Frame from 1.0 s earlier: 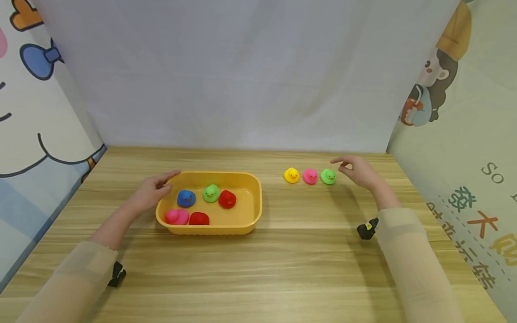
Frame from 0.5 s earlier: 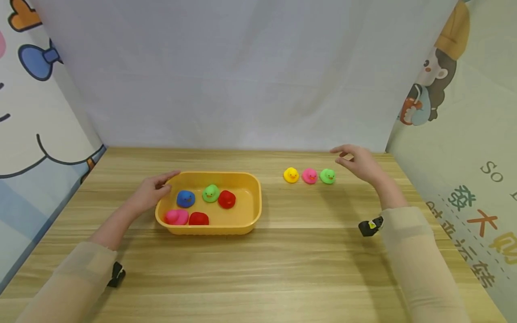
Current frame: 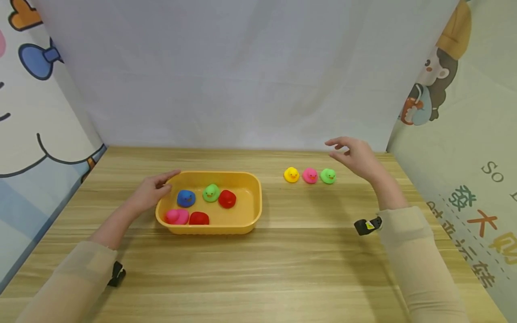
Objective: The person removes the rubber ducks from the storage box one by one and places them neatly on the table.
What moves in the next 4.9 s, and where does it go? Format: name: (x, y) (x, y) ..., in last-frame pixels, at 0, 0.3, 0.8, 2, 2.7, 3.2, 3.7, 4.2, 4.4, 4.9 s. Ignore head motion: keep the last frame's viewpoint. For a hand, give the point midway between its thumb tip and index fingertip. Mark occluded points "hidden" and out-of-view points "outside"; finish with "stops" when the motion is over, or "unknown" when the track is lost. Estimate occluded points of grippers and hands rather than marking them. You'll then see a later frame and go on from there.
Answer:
right hand: (321, 151) (316, 148) (303, 146) (260, 156) (229, 169) (208, 179) (193, 194) (182, 206) (179, 208) (176, 211)

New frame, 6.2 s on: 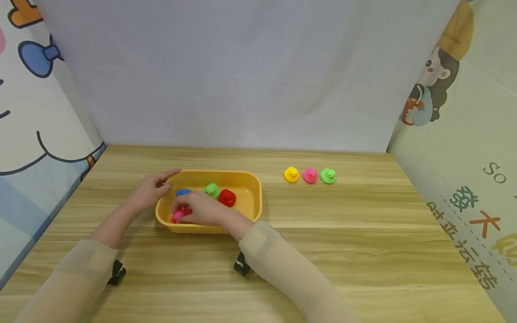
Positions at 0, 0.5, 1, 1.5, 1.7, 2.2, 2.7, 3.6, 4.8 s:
pink rubber duck: (181, 215) (184, 213) (190, 211) (196, 206) (200, 202) (216, 195) (236, 186) (289, 173) (344, 161)
right hand: (177, 214) (179, 212) (185, 209) (191, 203) (194, 199) (209, 193) (230, 185) (281, 172) (335, 159)

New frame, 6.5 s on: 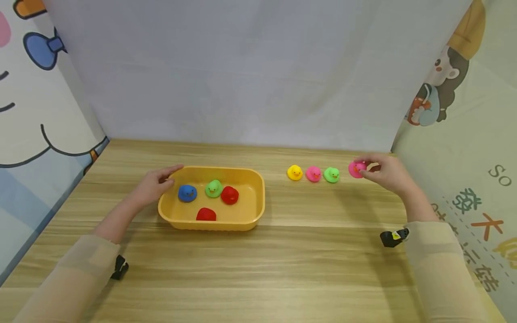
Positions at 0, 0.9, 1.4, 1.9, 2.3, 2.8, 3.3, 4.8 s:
pink rubber duck: (358, 169) (353, 174) stops
right hand: (348, 167) (347, 173) (345, 175) (345, 176) (344, 176) (347, 174) (343, 169) (314, 161)

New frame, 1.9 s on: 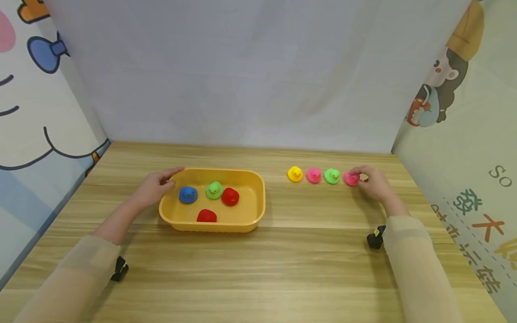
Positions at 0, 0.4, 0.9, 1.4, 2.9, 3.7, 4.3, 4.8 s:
right hand: (345, 177) (344, 177) (347, 175) (344, 171) (314, 162) (285, 174) (265, 184) (249, 194)

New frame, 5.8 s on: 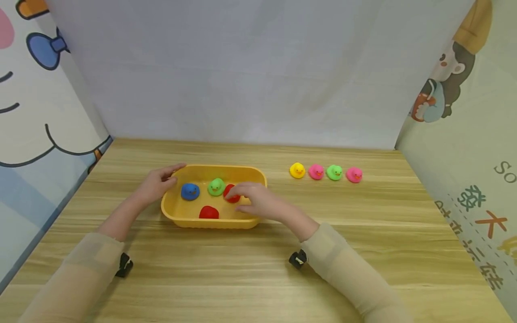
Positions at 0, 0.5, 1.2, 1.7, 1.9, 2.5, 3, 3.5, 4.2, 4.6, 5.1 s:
red rubber duck: (209, 213) (209, 213) (209, 213) (210, 213) (212, 209) (220, 200) (231, 190) (246, 180) (272, 170) (285, 170) (297, 175)
right hand: (230, 202) (217, 208) (209, 212) (209, 210) (212, 207) (221, 197) (230, 188) (246, 180) (273, 172) (287, 173) (295, 178)

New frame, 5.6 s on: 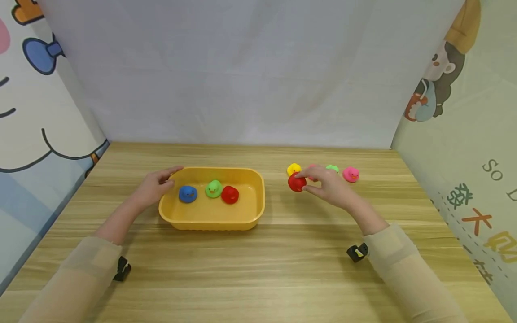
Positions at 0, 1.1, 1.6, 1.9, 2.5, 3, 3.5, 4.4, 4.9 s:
right hand: (294, 183) (293, 187) (293, 187) (293, 186) (291, 182) (282, 179) (272, 177) (244, 181) (232, 182)

